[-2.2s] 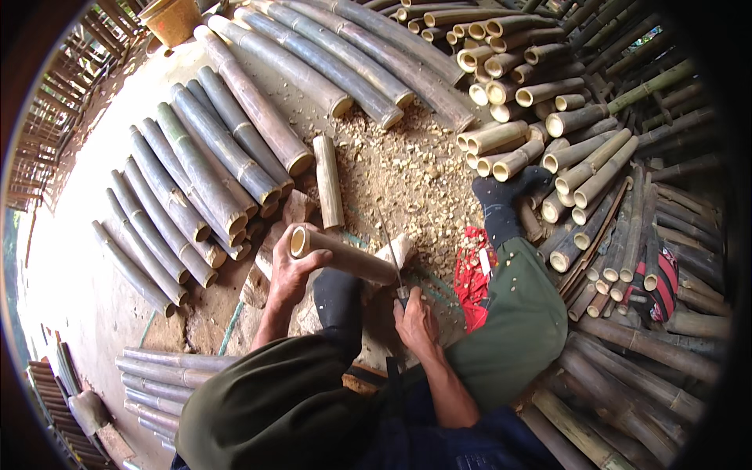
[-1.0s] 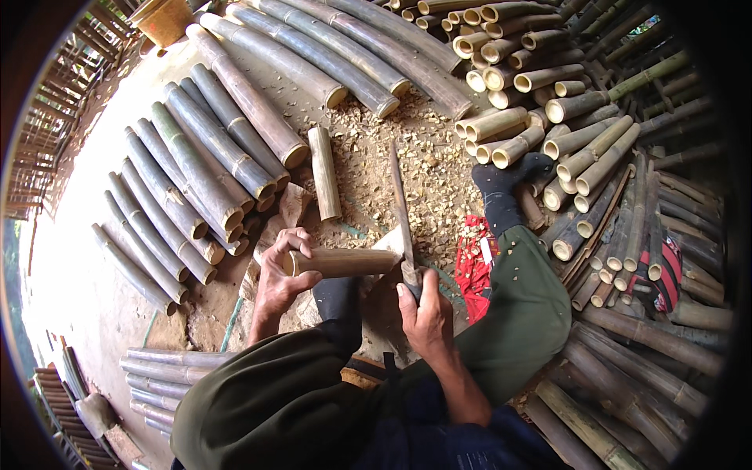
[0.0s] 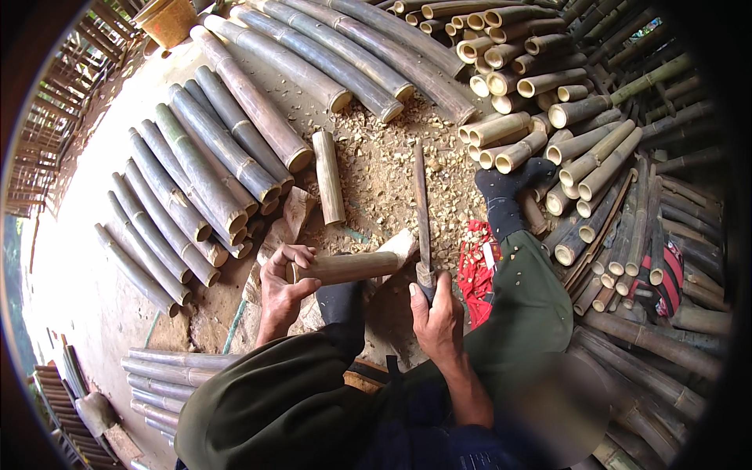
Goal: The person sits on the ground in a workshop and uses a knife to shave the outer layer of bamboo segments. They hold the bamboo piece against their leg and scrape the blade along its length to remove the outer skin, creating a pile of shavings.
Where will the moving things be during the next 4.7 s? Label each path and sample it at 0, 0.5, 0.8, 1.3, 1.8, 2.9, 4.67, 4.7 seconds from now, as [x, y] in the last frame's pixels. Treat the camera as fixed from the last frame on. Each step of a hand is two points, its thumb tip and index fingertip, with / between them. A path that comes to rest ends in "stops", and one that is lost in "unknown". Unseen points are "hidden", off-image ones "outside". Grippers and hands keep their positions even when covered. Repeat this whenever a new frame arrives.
long knife with dark handle: [423, 221] [411, 226] [397, 255] [405, 261] [405, 261] [406, 274] [410, 256] [410, 256]
short shaved bamboo tube: [344, 268] [347, 272] [340, 268] [361, 281] [520, 133] [509, 115] stops
short shaved bamboo tube: [329, 179] [329, 179] [329, 179] [329, 179] [329, 179] [338, 178] [342, 256] [340, 250]
left hand: [317, 284]/[304, 267] [319, 297]/[308, 285] [307, 287]/[295, 272] [307, 264]/[308, 232] [345, 270]/[341, 260] [340, 212]/[336, 196] [303, 239]/[310, 220] [308, 239]/[311, 220]
right hand: [409, 288]/[424, 284] [407, 290]/[424, 286] [400, 291]/[408, 291] [390, 312]/[405, 279] [511, 158]/[501, 170] [397, 294]/[402, 287] [402, 298]/[418, 285] [402, 298]/[419, 284]

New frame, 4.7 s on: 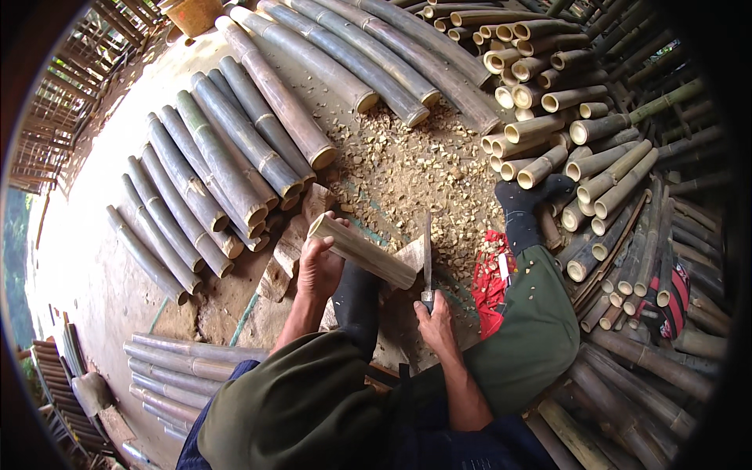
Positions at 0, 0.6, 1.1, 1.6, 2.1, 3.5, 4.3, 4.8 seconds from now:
long knife with dark handle: [428, 261] [416, 257] [419, 244] [418, 239] [415, 265] [430, 245] [426, 234] [436, 251]
left hand: [327, 237]/[331, 219] [327, 240]/[323, 226] [330, 250]/[327, 231] [335, 244]/[324, 235] [343, 257]/[331, 235] [347, 266]/[336, 238] [340, 241]/[323, 232] [352, 254]/[334, 234]

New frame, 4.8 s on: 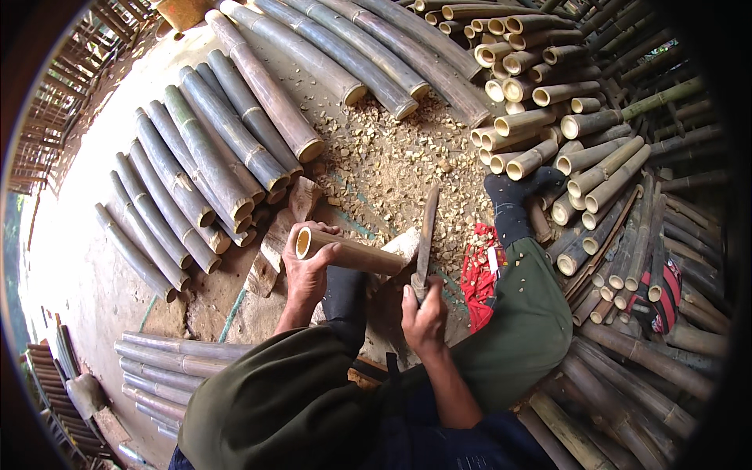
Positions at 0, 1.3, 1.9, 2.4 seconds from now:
long knife with dark handle: [425, 244] [419, 225] [418, 251] [404, 256]
left hand: [340, 248]/[322, 228] [329, 275]/[323, 241] [327, 247]/[311, 231] [334, 253]/[316, 231]

